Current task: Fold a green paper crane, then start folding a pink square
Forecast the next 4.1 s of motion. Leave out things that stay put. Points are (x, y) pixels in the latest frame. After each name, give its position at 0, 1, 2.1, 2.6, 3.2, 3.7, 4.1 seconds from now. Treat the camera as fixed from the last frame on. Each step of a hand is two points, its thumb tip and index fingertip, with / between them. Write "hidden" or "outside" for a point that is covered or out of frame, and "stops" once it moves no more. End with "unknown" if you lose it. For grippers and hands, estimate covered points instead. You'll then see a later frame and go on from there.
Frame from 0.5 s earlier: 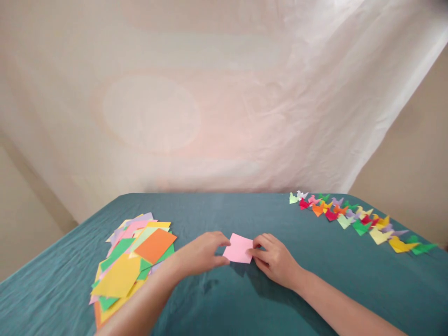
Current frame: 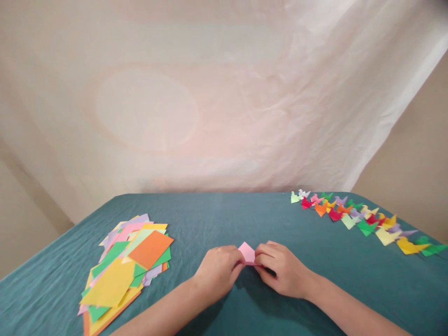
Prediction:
left hand: (241, 263)/(244, 268) (260, 298)/(260, 263) (264, 305)/(258, 264) (264, 303)/(257, 263) (263, 303)/(258, 262) (260, 297)/(258, 262) (256, 291)/(257, 262)
right hand: (259, 266)/(255, 270) (255, 253)/(257, 261) (257, 254)/(258, 257) (262, 263)/(253, 260) (267, 270)/(254, 263) stops

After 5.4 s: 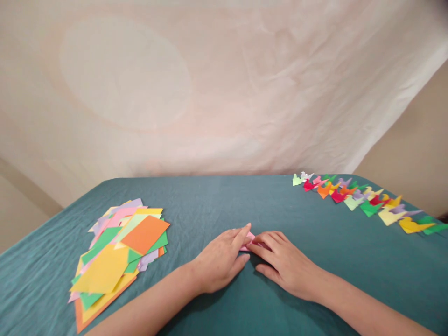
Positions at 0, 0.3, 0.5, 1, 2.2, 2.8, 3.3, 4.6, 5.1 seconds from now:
pink paper square: (249, 242) (249, 242) (249, 243) (249, 242) (253, 244) (251, 242) (248, 243) (251, 239) (257, 233)
left hand: (246, 257)/(255, 228) (246, 257)/(256, 230) (245, 255)/(256, 230) (246, 258)/(257, 247) (249, 265)/(257, 252) (252, 268)/(260, 252) (248, 269)/(244, 259) (236, 251)/(239, 254) (239, 235)/(247, 231)
right hand: (258, 268)/(248, 250) (258, 270)/(248, 249) (258, 270)/(249, 250) (262, 276)/(250, 253) (278, 259)/(270, 256) (272, 262)/(257, 252) (271, 261)/(257, 255) (273, 257)/(263, 252) (268, 245)/(265, 237)

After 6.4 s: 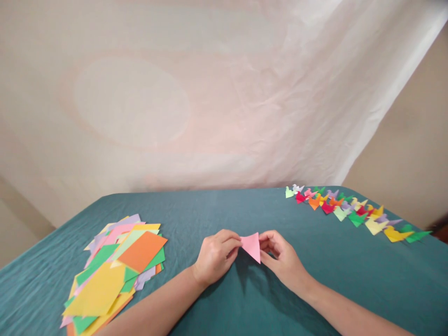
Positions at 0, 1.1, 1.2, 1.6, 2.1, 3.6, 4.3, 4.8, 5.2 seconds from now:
left hand: (236, 247)/(244, 246) (241, 254)/(250, 252) (242, 255)/(251, 253) (244, 261)/(254, 256) (242, 259)/(253, 243) (242, 250)/(246, 246) (258, 279)/(260, 251) (258, 282)/(259, 251) (258, 283)/(259, 251)
right hand: (257, 249)/(259, 243) (254, 259)/(253, 250) (255, 258)/(253, 250) (258, 257)/(258, 251) (259, 257)/(251, 251) (260, 249)/(265, 262) (259, 245)/(264, 256) (258, 244)/(264, 252) (260, 247)/(255, 245)

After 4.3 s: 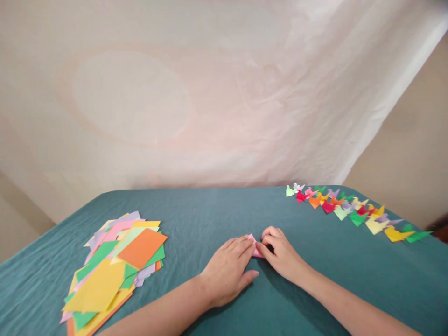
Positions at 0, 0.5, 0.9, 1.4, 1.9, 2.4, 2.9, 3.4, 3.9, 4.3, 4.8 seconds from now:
left hand: (258, 277)/(260, 249) (258, 280)/(260, 249) (259, 281)/(259, 249) (259, 281)/(258, 249) (259, 280)/(258, 249) (258, 279)/(257, 249) (255, 274)/(256, 248) (248, 253)/(258, 248) (247, 255)/(258, 249) stops
right hand: (260, 244)/(265, 254) (259, 243)/(264, 250) (260, 245)/(256, 244) (259, 249)/(249, 246) (259, 249)/(249, 246) (259, 250)/(249, 245) (258, 250)/(249, 247) (262, 257)/(247, 253) (261, 262)/(248, 254) (261, 266)/(247, 256) (257, 280)/(248, 257)

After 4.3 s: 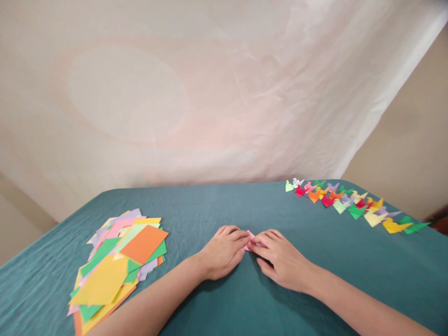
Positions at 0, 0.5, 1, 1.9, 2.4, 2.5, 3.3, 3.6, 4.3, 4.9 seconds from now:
left hand: (246, 249)/(256, 243) (249, 250)/(257, 243) (248, 252)/(256, 243) (246, 253)/(255, 242) (251, 261)/(256, 249) (252, 264)/(256, 249) (248, 263)/(242, 257) (240, 265)/(236, 255) (234, 266)/(232, 258) (243, 252)/(236, 243)
right hand: (260, 259)/(246, 250) (256, 272)/(247, 251) (258, 271)/(252, 257) (272, 252)/(256, 247) (265, 254)/(253, 250) (264, 255)/(254, 251) (264, 255)/(255, 254) (263, 255)/(255, 253) (276, 257)/(271, 260) (269, 246)/(260, 240)

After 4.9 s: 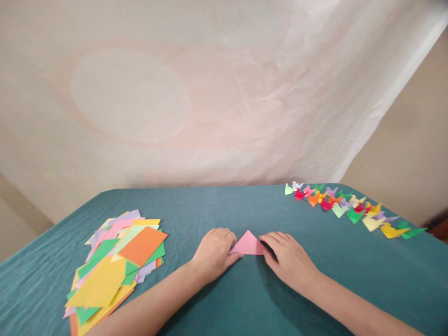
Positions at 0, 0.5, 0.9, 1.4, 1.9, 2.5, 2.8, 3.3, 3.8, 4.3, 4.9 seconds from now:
left hand: (243, 255)/(236, 246) (242, 251)/(246, 245) (238, 246)/(241, 251) (243, 252)/(244, 255) (242, 249)/(244, 250) (238, 242)/(242, 234) (238, 239)/(241, 231) (265, 292)/(261, 250) (262, 291)/(259, 249) (261, 290)/(257, 249) unknown
right hand: (269, 249)/(260, 243) (260, 252)/(255, 246) (264, 249)/(254, 246) (273, 253)/(253, 245) (262, 258)/(253, 251) (262, 244)/(260, 253) (260, 240)/(261, 249) (260, 239)/(261, 247) (260, 239)/(262, 246) (261, 240)/(260, 242) (260, 240)/(258, 243)

